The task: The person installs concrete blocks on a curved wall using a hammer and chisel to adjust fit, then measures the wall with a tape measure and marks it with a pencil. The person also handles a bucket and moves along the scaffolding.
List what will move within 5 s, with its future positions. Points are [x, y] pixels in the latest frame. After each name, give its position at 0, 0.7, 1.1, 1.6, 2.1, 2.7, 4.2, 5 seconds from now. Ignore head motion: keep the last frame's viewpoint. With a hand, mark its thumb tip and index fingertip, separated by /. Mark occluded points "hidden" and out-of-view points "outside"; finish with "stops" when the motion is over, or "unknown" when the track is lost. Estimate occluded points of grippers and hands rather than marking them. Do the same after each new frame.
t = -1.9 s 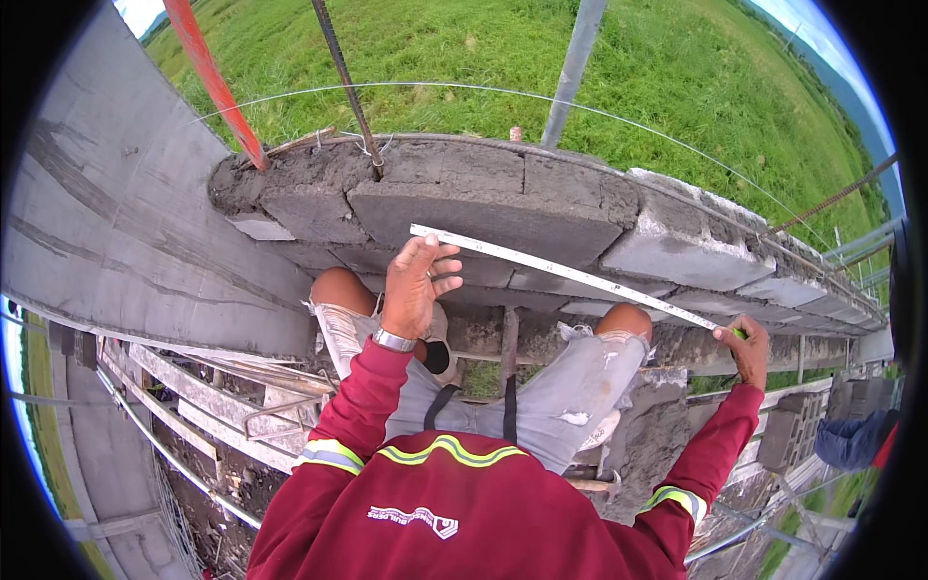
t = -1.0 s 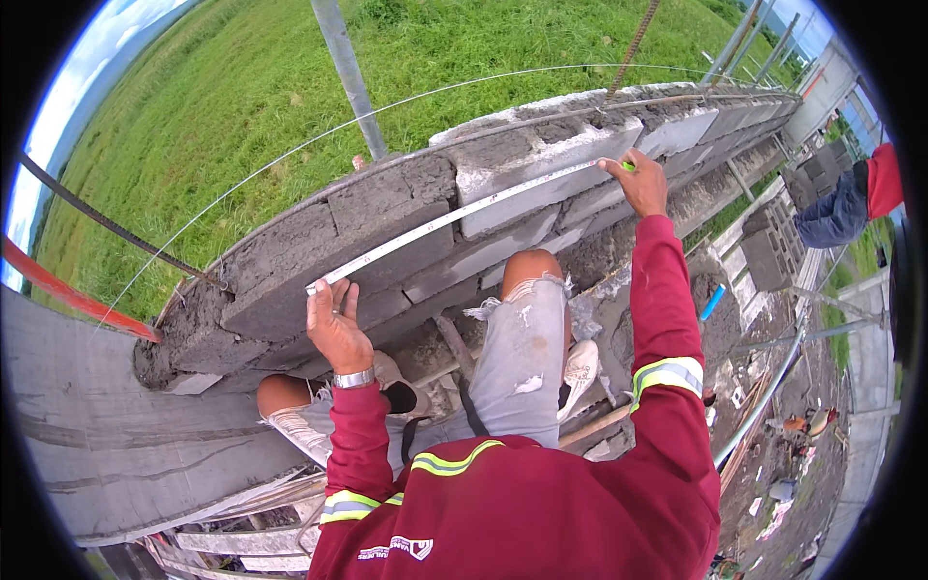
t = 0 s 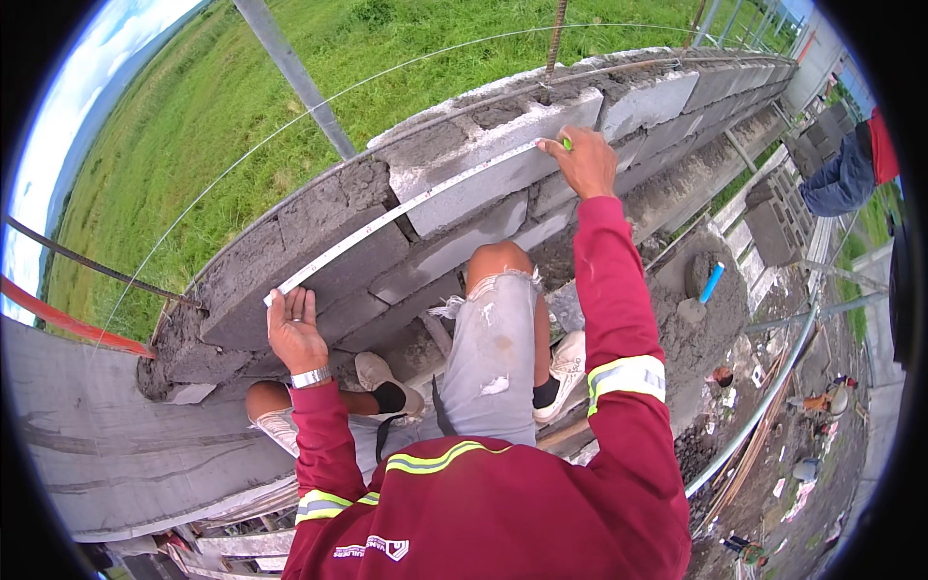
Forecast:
green tape measure: [566, 144] [521, 159] [485, 178] [480, 175] [500, 165] [513, 151] [471, 169] [472, 170]
hooked steel bar tool: hidden hidden hidden hidden hidden [397, 515] [444, 261] [449, 267]
left hand: [271, 295]/[281, 290] [274, 293]/[284, 290] [277, 292]/[288, 288] [281, 291]/[296, 286] [304, 338]/[314, 331] [374, 499]/[372, 506] [457, 271]/[453, 272] [464, 289]/[462, 290]
right hand: [542, 144]/[563, 146] [493, 166]/[521, 162] [455, 184]/[488, 180] [459, 181]/[490, 183] [469, 173]/[502, 175] [485, 158]/[513, 166] [443, 179]/[475, 182] [443, 181]/[476, 184]

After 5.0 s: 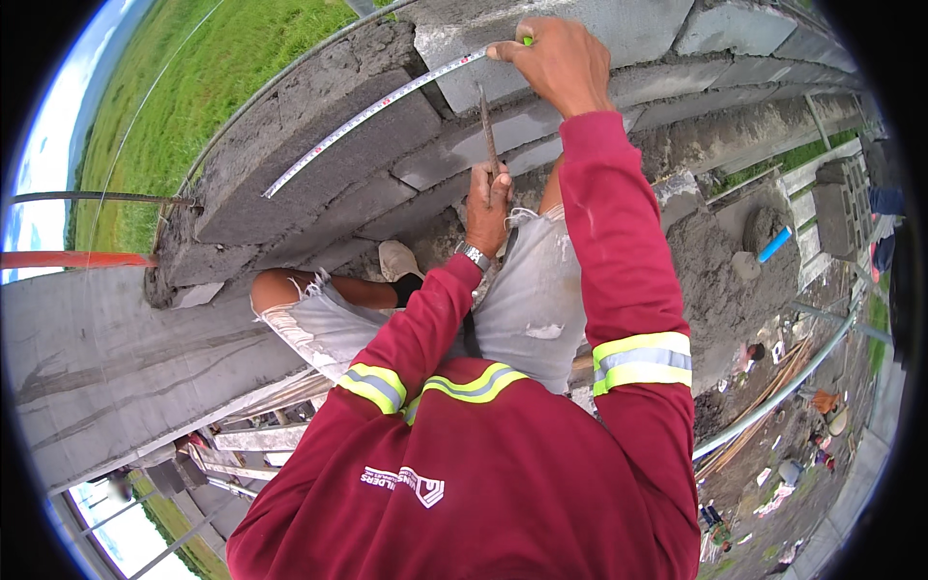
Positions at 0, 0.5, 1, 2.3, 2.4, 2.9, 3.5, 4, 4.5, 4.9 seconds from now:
green tape measure: [526, 41] [528, 44] [531, 44] [532, 42] [532, 46] [686, 109] [680, 341] [498, 243] [503, 245] [522, 216]
hooked steel bar tool: [490, 154] [489, 151] [470, 156] [529, 181] [524, 193] [447, 253] [457, 255] [297, 372] [359, 259] [461, 179]
left hand: [505, 181]/[503, 182] [492, 173]/[490, 169] [475, 177]/[472, 175] [528, 192]/[521, 181] [525, 208]/[517, 197] [436, 278]/[448, 265] [427, 272]/[439, 262] [311, 378]/[306, 379] [334, 290]/[345, 301] [427, 193]/[433, 209]
right hand: [488, 50]/[530, 58] [490, 51]/[528, 56] [490, 51]/[530, 57] [494, 52]/[532, 57] [500, 51]/[534, 54] [654, 118]/[670, 125] [720, 328]/[683, 299] [497, 267]/[499, 258] [474, 270]/[488, 270] [503, 257]/[498, 249]

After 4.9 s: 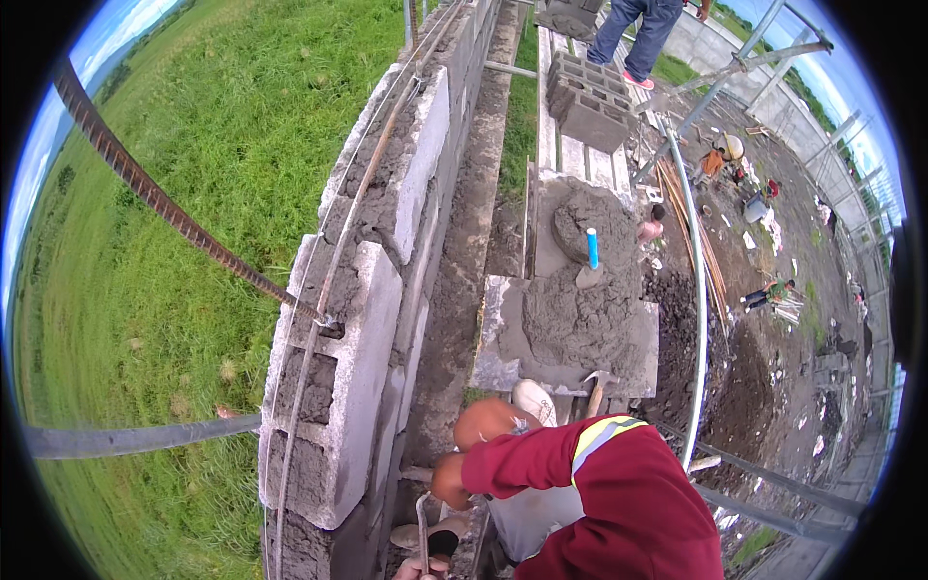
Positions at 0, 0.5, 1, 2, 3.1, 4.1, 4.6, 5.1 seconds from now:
green tape measure: [458, 494] [446, 470] [526, 545] [554, 326] hidden [536, 33] [536, 6] outside
hooked steel bar tool: [423, 542] [408, 512] [514, 493] [715, 331] [776, 209] [708, 58] [638, 18] [616, 0]
left hand: [426, 571]/[432, 565] [437, 537]/[434, 515] [557, 564]/[516, 535] [569, 278]/[558, 309] [494, 79]/[474, 92] [553, 33]/[549, 40] [546, 5]/[544, 10] outside
right hand: [472, 505]/[462, 498] [413, 455]/[427, 457] [572, 495]/[525, 490] [730, 373]/[712, 390] [782, 208]/[763, 227] [701, 54]/[702, 63] [645, 19]/[651, 26] outside/[622, 4]

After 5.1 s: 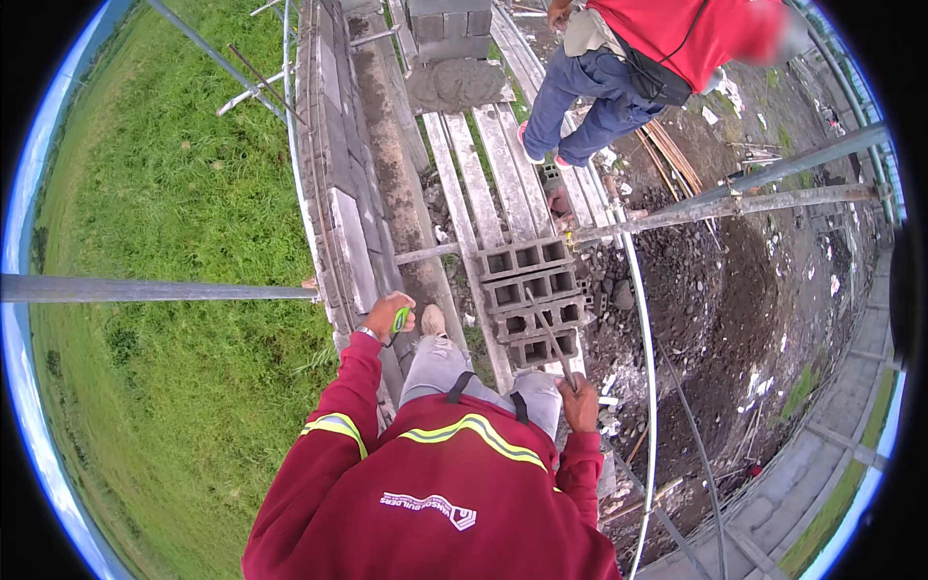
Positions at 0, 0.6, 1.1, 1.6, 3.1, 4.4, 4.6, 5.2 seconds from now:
green tape measure: [400, 319] [346, 285] [451, 321] [558, 367] [646, 428] hidden hidden hidden
hooked steel bar tool: [560, 355] [538, 329] [535, 357] [590, 441] [627, 460] hidden hidden [474, 468]
wooden-handled claw hammer: [577, 520] [577, 520] [577, 520] [577, 520] [577, 520] [577, 520] [569, 516] [620, 535]
left hand: [409, 301]/[412, 305] [354, 262]/[358, 268] [479, 314]/[476, 321] [582, 370]/[570, 372] [666, 426]/[654, 428] [514, 469]/[505, 464] [503, 471]/[494, 468] [488, 479]/[470, 479]
right hand: [558, 381]/[566, 387] [528, 347]/[537, 351] [528, 383]/[533, 384] [581, 445]/[575, 446] [621, 491]/[616, 487] [571, 522]/[570, 520] [568, 512]/[566, 511] [608, 537]/[607, 539]

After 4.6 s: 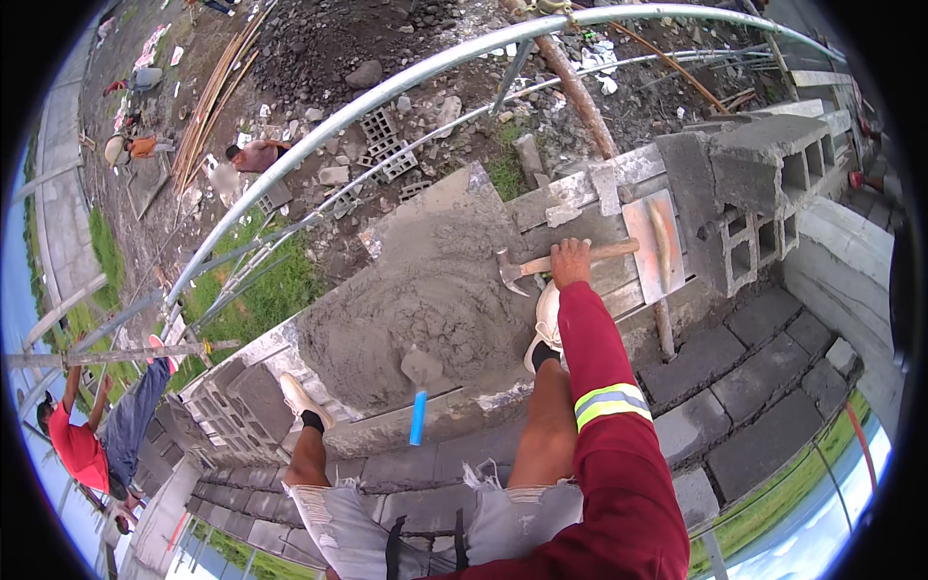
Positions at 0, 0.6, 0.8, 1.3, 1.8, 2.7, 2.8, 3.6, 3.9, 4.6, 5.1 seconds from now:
hooked steel bar tool: hidden [359, 527] [325, 518] [267, 544] [335, 559] outside [259, 572] [216, 541] [204, 538] [199, 532] [193, 524]
wooden-handled claw hammer: [563, 261] [574, 192] [357, 200] [132, 472] [152, 448] [184, 414] [190, 422] [197, 495] [171, 469] [157, 490] [133, 488]
left hand: [324, 537]/[326, 539] [367, 521]/[383, 524] [326, 516]/[348, 519] [270, 546]/[287, 550] [336, 563]/[356, 564] [254, 575]/[266, 574] [247, 565]/[259, 563] [207, 536]/[214, 535] [196, 532]/[202, 532] [192, 528]/[196, 525] [187, 520]/[191, 519]
right hand: [558, 257]/[561, 254] [581, 234]/[597, 225] [394, 240]/[414, 214] [151, 502]/[146, 484] [218, 485]/[215, 482] [208, 430]/[204, 425] [212, 437]/[209, 434] [209, 505]/[208, 505] [179, 479]/[178, 473] [164, 496]/[162, 490] [139, 492]/[135, 485]

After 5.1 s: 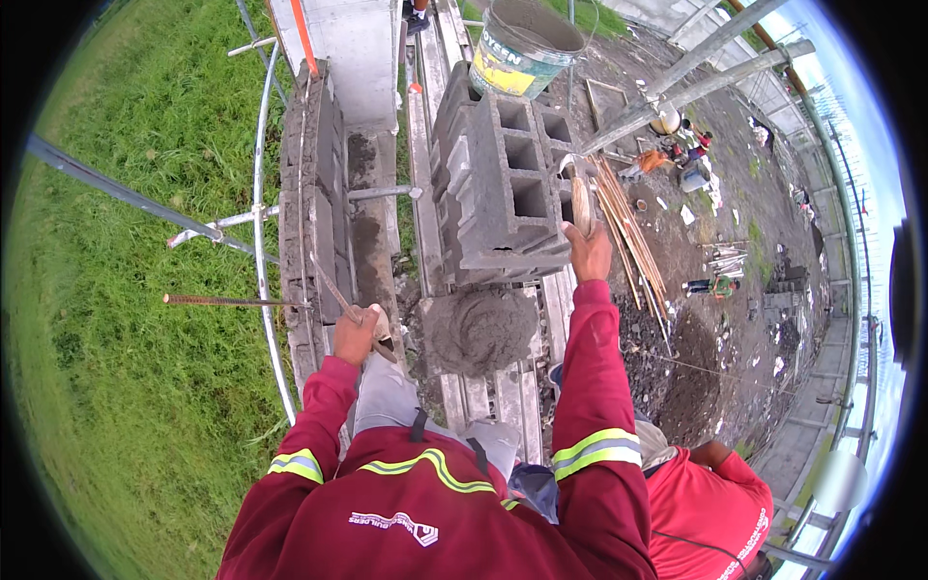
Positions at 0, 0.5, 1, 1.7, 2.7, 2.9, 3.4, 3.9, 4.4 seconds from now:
hooked steel bar tool: [348, 307] [335, 318] [313, 255] [324, 144] [323, 166] [316, 200] [326, 203] [328, 176] [314, 117]
wooden-handled claw hammer: [581, 203] [550, 166] [554, 173] [552, 204] hidden hidden hidden hidden [526, 115]
thin tie wire: hidden hidden hidden hidden hidden [327, 78] [328, 81] [352, 97] [368, 103]
left hand: [375, 308]/[371, 326] [365, 319]/[363, 337] [346, 246]/[347, 265] [357, 137]/[353, 155] [354, 150]/[354, 172] [348, 182]/[349, 207] [357, 186]/[356, 208] [358, 159]/[360, 181] [345, 108]/[348, 115]
right hand: [565, 227]/[581, 233] [533, 185]/[561, 175] [544, 200]/[565, 181] [540, 213]/[564, 193] [358, 75]/[355, 82] [331, 70]/[336, 79] [324, 74]/[325, 84] [357, 96]/[355, 99] [388, 104]/[385, 104]

